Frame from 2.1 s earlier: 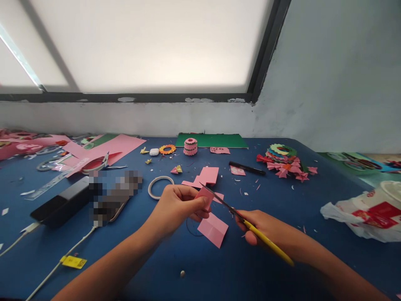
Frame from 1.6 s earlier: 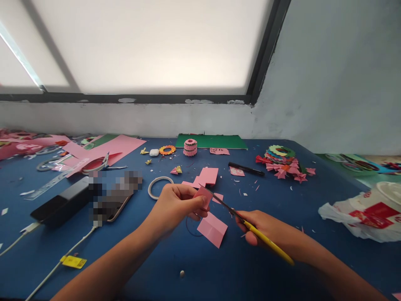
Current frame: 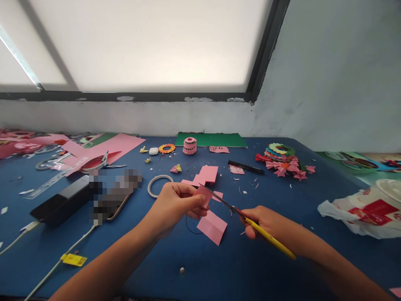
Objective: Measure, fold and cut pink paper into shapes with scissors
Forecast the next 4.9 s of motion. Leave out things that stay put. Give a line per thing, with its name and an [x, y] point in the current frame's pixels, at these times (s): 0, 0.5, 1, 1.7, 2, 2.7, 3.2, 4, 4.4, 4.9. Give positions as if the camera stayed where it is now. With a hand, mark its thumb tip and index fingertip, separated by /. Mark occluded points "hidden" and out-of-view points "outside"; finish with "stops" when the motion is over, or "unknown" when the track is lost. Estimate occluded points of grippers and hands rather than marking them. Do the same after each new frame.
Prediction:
scissors with red and yellow handles: [243, 217] [243, 216] [244, 194] [246, 185] [251, 182] [251, 179] [246, 183] [245, 197] [241, 200] [243, 189]
small pink paper square: [204, 196] [204, 196] [202, 194] [196, 208] [196, 208] [196, 208] [196, 208] [220, 205] [219, 208] [190, 206]
small pink paper square: [217, 196] [217, 196] [217, 196] [217, 196] [218, 196] hidden hidden hidden hidden [200, 211]
left hand: [207, 197]/[206, 205] [209, 198]/[207, 206] [206, 195]/[204, 201] [206, 201]/[204, 195] [216, 201]/[222, 191] [219, 209]/[221, 213] [192, 188]/[198, 191] [226, 205]/[215, 207] [218, 204]/[214, 206] [190, 202]/[189, 200]
right hand: [238, 231]/[246, 237] [234, 230]/[252, 234] [238, 203]/[246, 209] [244, 191]/[253, 194] [248, 185]/[251, 187] [247, 181]/[258, 179] [244, 186]/[257, 183] [229, 208]/[228, 215] [223, 209]/[227, 215] [228, 194]/[233, 201]

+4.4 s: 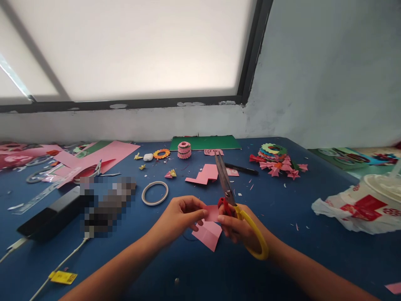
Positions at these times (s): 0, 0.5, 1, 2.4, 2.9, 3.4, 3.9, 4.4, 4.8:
scissors with red and yellow handles: [232, 205] [235, 193] [235, 193] [231, 199] [231, 208] [237, 204] [240, 205] stops
small pink paper square: [212, 213] [185, 213] [187, 214] [189, 213] [206, 222] [206, 217] [210, 219] stops
left hand: [210, 210]/[206, 212] [184, 209]/[184, 207] [187, 223]/[182, 219] [196, 224]/[190, 225] [217, 230]/[215, 235] [213, 210]/[215, 219] [213, 214]/[214, 214] [212, 216]/[212, 210] [211, 216]/[210, 211]
right hand: [215, 215]/[219, 220] [221, 199]/[227, 205] [222, 199]/[227, 205] [215, 207]/[222, 210] [210, 220]/[223, 217] [213, 215]/[225, 211] [215, 215]/[227, 212] [215, 214]/[228, 213] [216, 217]/[229, 215]

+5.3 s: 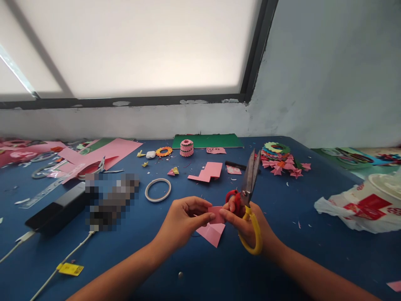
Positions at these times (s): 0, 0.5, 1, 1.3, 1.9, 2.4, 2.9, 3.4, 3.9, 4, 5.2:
scissors with red and yellow handles: [246, 204] [243, 208] [242, 210] [235, 205] [234, 209] [242, 207] [239, 210] [235, 208] [236, 212] [236, 212] [228, 216]
small pink paper square: [216, 215] [216, 220] [215, 221] [207, 206] [214, 210] [218, 211] [218, 219] [206, 205] [215, 216] [215, 216] [196, 197]
left hand: [217, 215]/[213, 210] [218, 216]/[217, 218] [217, 218]/[218, 219] [206, 202]/[206, 202] [212, 203]/[212, 209] [217, 209]/[216, 213] [222, 216]/[221, 224] [207, 202]/[208, 208] [220, 214]/[221, 224] [220, 214]/[220, 223] [195, 194]/[197, 193]
right hand: [221, 210]/[232, 213] [219, 215]/[231, 216] [218, 214]/[229, 216] [229, 208]/[225, 218] [216, 216]/[218, 227] [222, 211]/[227, 218] [222, 213]/[225, 223] [220, 212]/[222, 224] [217, 217]/[223, 229] [217, 216]/[222, 229] [220, 223]/[221, 229]

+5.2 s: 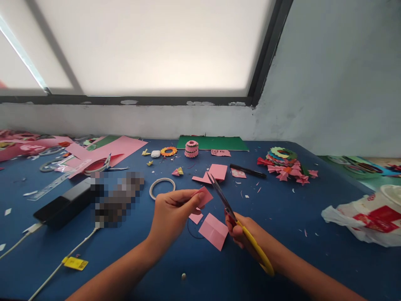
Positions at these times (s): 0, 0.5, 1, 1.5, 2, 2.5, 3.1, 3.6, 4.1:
scissors with red and yellow handles: [234, 219] [233, 227] [233, 227] [232, 228] [234, 228] [234, 228] [233, 227] [236, 219] [259, 189]
small pink paper square: [204, 197] [201, 196] [202, 196] [202, 196] [202, 196] [202, 196] [202, 196] [200, 195] [194, 210]
left hand: [204, 195]/[205, 194] [201, 193]/[203, 194] [202, 195]/[204, 196] [202, 192]/[205, 196] [201, 192]/[203, 195] [203, 193]/[205, 194] [201, 192]/[204, 194] [201, 190]/[203, 195] [197, 213]/[197, 216]
right hand: [227, 226]/[226, 231] [225, 235]/[224, 237] [225, 235]/[227, 239] [234, 236]/[229, 243] [225, 235]/[230, 242] [229, 235]/[230, 243] [221, 234]/[229, 244] [224, 222]/[227, 233] [248, 196]/[253, 196]

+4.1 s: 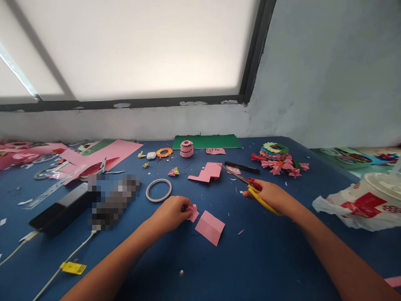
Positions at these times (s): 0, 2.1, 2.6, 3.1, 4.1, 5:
scissors with red and yellow handles: [249, 185] [229, 197] stops
larger creased pink paper square: [210, 227] [211, 228] [213, 227] [221, 204] [217, 204] [218, 212]
left hand: [192, 212]/[193, 214] [216, 237]/[217, 214] [216, 234]/[217, 211] [217, 195]/[220, 197] [210, 195]/[216, 194] [213, 201]/[217, 205]

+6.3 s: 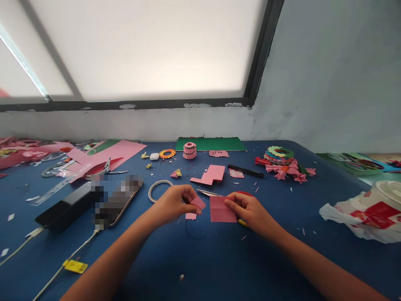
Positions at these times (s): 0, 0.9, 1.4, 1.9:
larger creased pink paper square: [223, 209] [225, 220] [225, 224] [226, 224]
small pink paper square: [197, 203] [215, 212] [216, 217] [218, 217]
left hand: [201, 211]/[195, 202] [218, 216]/[216, 221] [221, 222]/[217, 225] [222, 219]/[218, 224]
right hand: [224, 200]/[224, 207] [221, 211]/[223, 218] [220, 214]/[218, 219] [220, 213]/[220, 223]

